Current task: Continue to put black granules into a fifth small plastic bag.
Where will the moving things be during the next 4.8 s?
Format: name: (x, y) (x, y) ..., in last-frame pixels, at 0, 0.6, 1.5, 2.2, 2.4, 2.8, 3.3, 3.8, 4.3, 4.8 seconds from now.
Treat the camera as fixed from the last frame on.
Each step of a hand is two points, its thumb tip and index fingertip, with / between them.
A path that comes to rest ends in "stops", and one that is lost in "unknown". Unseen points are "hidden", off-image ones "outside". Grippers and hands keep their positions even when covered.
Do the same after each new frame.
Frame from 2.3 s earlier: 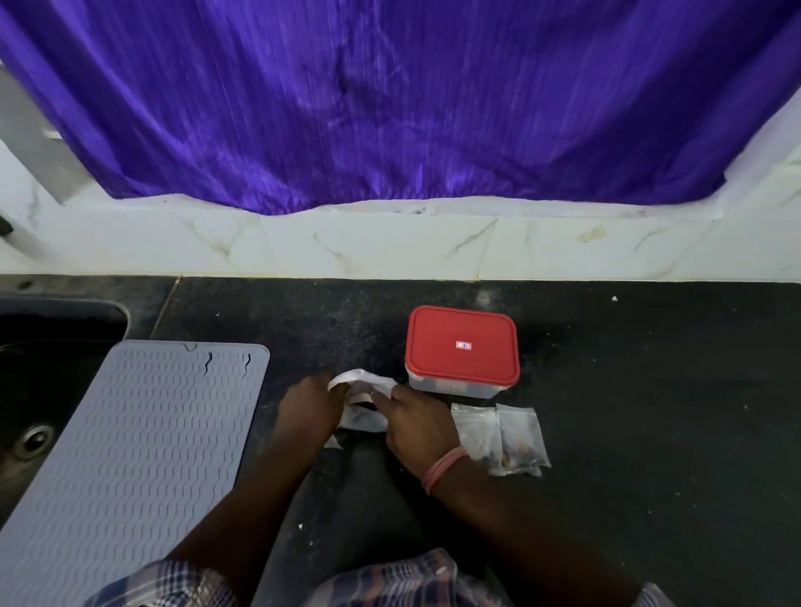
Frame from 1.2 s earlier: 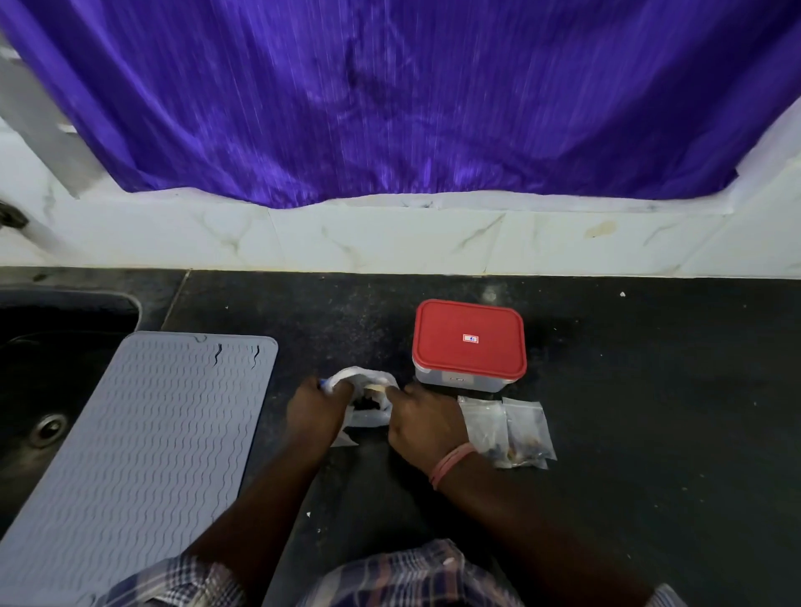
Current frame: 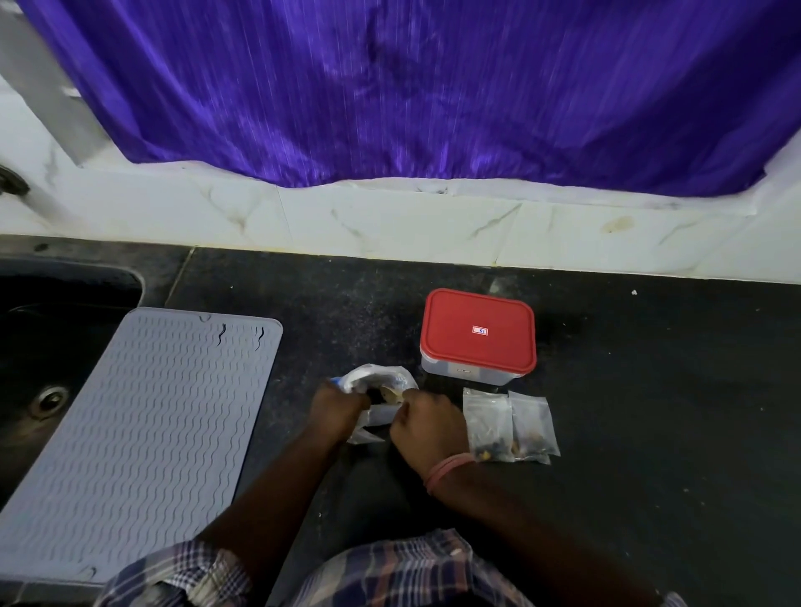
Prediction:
large clear zip bag with blue seal: (378, 390) (385, 392) (394, 388) (383, 375) (380, 376) (371, 375) stops
small clear plastic bag: (364, 433) (374, 435) (366, 434) (354, 414) (357, 410) (342, 422) (346, 418) (352, 411) (366, 413) (354, 402)
small wooden spoon: (394, 397) (405, 399) (414, 403) (411, 388) (410, 386) (397, 384) (392, 393) (388, 398) (384, 402) (378, 388)
left hand: (366, 405)/(363, 391) (372, 406)/(371, 396) (379, 398)/(378, 390) (378, 363)/(363, 366) (350, 360)/(364, 373) (344, 385)/(346, 368) (339, 400)/(343, 392) (340, 398)/(349, 391) (360, 400)/(370, 403) (337, 388)/(343, 388)
right hand: (403, 411)/(404, 414) (417, 411)/(404, 407) (424, 412)/(419, 411) (422, 401)/(410, 400) (425, 399)/(411, 395) (419, 394)/(403, 392) (414, 399)/(400, 398) (406, 402)/(397, 404) (398, 399)/(398, 410) (394, 394)/(380, 379)

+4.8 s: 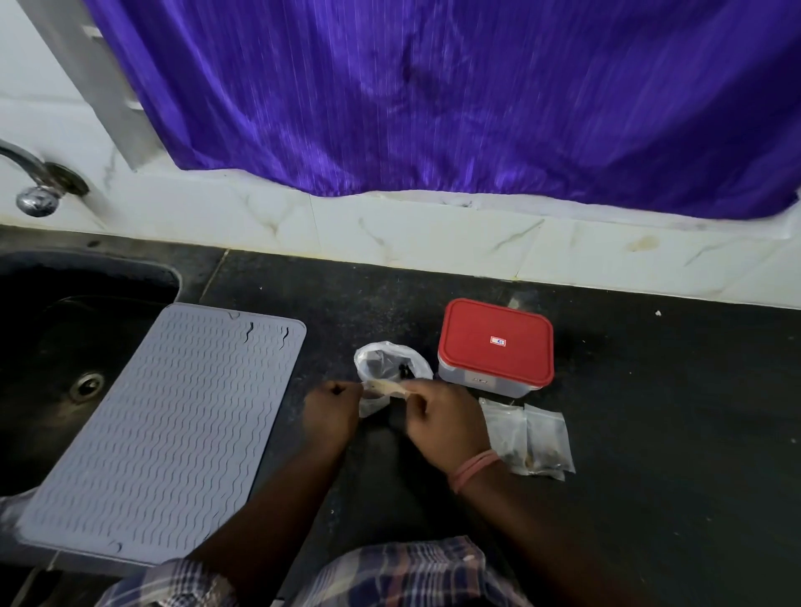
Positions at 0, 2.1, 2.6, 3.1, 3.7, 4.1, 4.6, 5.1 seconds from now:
large clear zip bag with blue seal: (393, 364) (412, 383) (402, 370) (404, 363) (404, 363) (404, 363) (404, 363) (401, 379)
small clear plastic bag: (372, 403) (385, 441) (380, 431) (365, 410) (378, 399) (375, 401) (367, 403) (359, 405)
small wooden spoon: (396, 389) (424, 403) (427, 396) (417, 386) (406, 398) (387, 391) (430, 366) (411, 393)
left hand: (356, 388)/(361, 388) (390, 395)/(392, 398) (400, 385)/(389, 394) (354, 386)/(365, 386) (376, 390)/(382, 385) (373, 389)/(380, 386) (374, 374)/(381, 398) (387, 407)/(377, 419)
right hand: (411, 396)/(398, 381) (435, 411)/(422, 414) (444, 407)/(430, 408) (438, 394)/(426, 397) (424, 399)/(421, 411) (404, 420)/(399, 410) (443, 380)/(438, 382) (425, 392)/(422, 398)

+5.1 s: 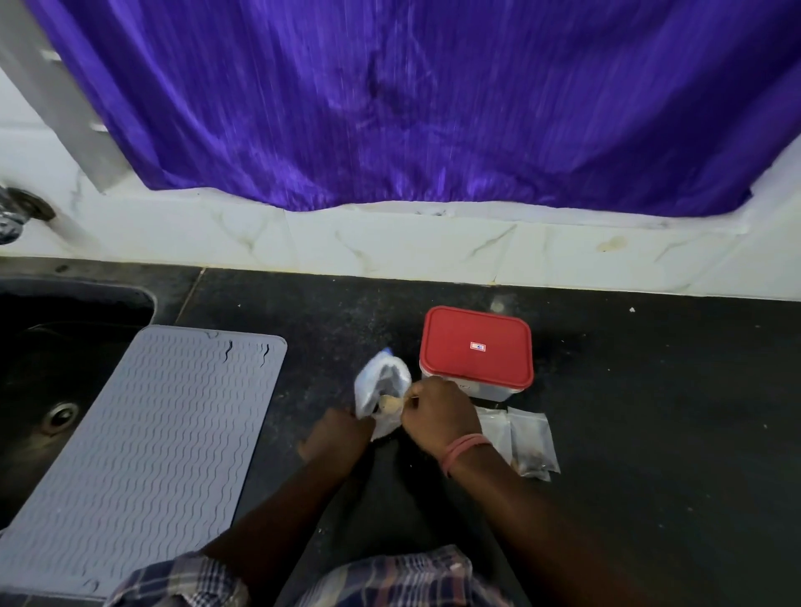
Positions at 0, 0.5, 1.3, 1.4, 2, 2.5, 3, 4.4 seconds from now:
large clear zip bag with blue seal: (383, 390) (367, 407) (370, 402) (373, 402) (373, 404) (380, 406) (377, 407) (381, 376)
small clear plastic bag: (342, 419) (334, 422) (342, 433) (343, 434) (349, 442) (349, 454) (351, 446) (345, 427)
small wooden spoon: (393, 404) (374, 424) (383, 402) (385, 404) (390, 416) (396, 419) (398, 421) (393, 414)
left hand: (371, 419)/(362, 432) (354, 395)/(341, 399) (342, 401)/(344, 395) (355, 397)/(340, 404) (358, 407)/(352, 415) (366, 416)/(358, 420) (359, 415)/(355, 405) (349, 419)/(347, 420)
right hand: (406, 402)/(404, 409) (374, 428)/(384, 425) (396, 417)/(384, 395) (399, 417)/(386, 394) (398, 426)/(389, 416) (405, 426)/(395, 431) (414, 425)/(405, 429) (409, 418)/(398, 422)

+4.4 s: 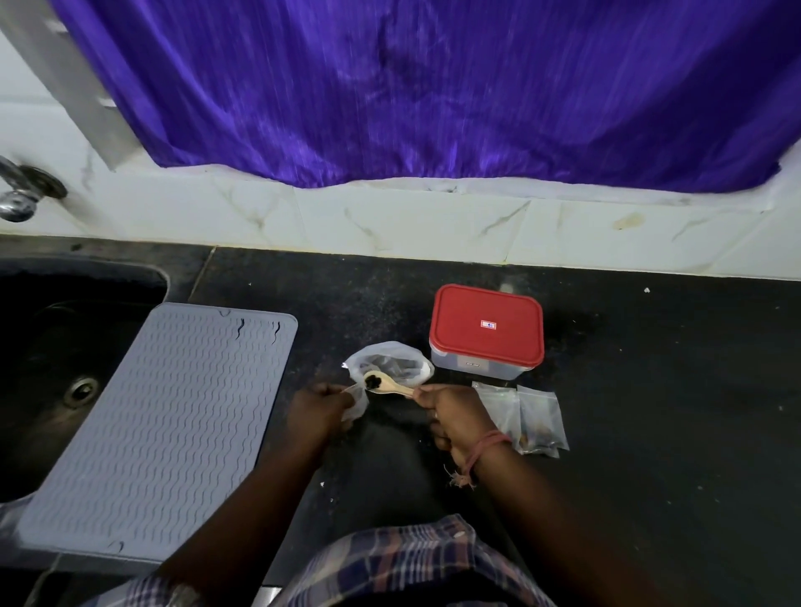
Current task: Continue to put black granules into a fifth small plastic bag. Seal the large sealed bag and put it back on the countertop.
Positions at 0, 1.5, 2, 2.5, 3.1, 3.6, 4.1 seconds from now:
small clear plastic bag: (354, 402) (360, 435) (407, 440) (646, 489) (644, 480) (592, 469) (538, 457)
small wooden spoon: (402, 389) (423, 408) (428, 422) stops
left hand: (358, 394)/(356, 396) (362, 393)/(376, 388) (385, 377)/(386, 368) (458, 391)/(455, 387) (506, 405)/(499, 424) (419, 373)/(427, 387) (364, 348)/(359, 346)
right hand: (418, 393)/(406, 397) (423, 416)/(434, 420) (410, 394)/(408, 379) (478, 381)/(473, 391) (535, 425)/(526, 425) (513, 394)/(520, 379) (403, 362)/(403, 365)

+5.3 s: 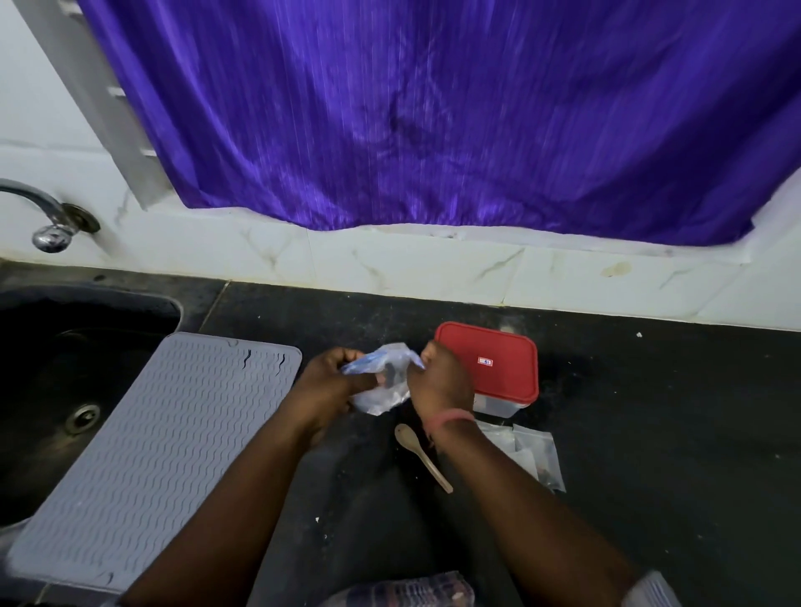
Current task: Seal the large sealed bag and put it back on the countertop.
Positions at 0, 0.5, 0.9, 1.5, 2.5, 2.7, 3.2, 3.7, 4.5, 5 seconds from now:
large clear zip bag with blue seal: (382, 378) (360, 347) (405, 320) (385, 343) (368, 321) (362, 314) (378, 376) (393, 353) (336, 354) (356, 373)
left hand: (379, 376)/(374, 369) (309, 332)/(319, 324) (365, 329)/(370, 326) (326, 300)/(326, 339) (334, 329)/(314, 321) (309, 318)/(298, 316) (375, 329)/(372, 328) (348, 297)/(369, 314) (329, 311)/(364, 367) (349, 312)/(355, 305)
right hand: (414, 365)/(417, 370) (365, 360)/(382, 364) (445, 317)/(467, 336) (453, 334)/(462, 314) (421, 342)/(426, 340) (408, 374)/(416, 367) (405, 310)/(403, 299) (440, 286)/(438, 295) (349, 359)/(335, 345) (366, 316)/(359, 300)

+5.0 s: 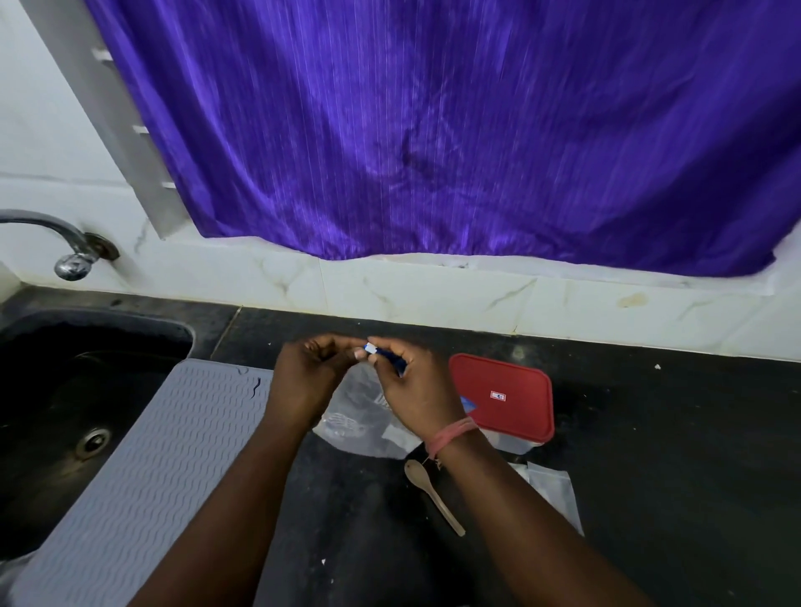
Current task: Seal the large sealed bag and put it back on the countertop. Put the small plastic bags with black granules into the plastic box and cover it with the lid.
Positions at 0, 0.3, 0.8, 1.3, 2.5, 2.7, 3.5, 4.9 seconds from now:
small wooden spoon: (433, 494) (433, 494) (433, 494) (433, 494) (438, 458) (549, 443) (566, 431) (560, 432)
red plastic lid: (499, 397) (499, 397) (499, 397) (499, 397) (499, 397) (596, 440) (654, 423) (613, 428)
clear plastic box: (499, 439) (499, 439) (499, 439) (499, 439) (499, 439) (528, 452) (558, 447) (476, 421)
left hand: (359, 352)/(364, 344) (354, 355)/(364, 355) (303, 352)/(308, 354) (371, 430)/(354, 399) (415, 417)/(414, 409) (447, 389)/(433, 399) (435, 401)/(428, 403) (416, 418)/(414, 412)
right hand: (375, 355)/(369, 338) (372, 358)/(368, 358) (425, 371)/(425, 372) (420, 375)/(410, 368) (433, 452)/(434, 462) (539, 423)/(549, 427) (563, 418)/(559, 425) (467, 375)/(457, 368)

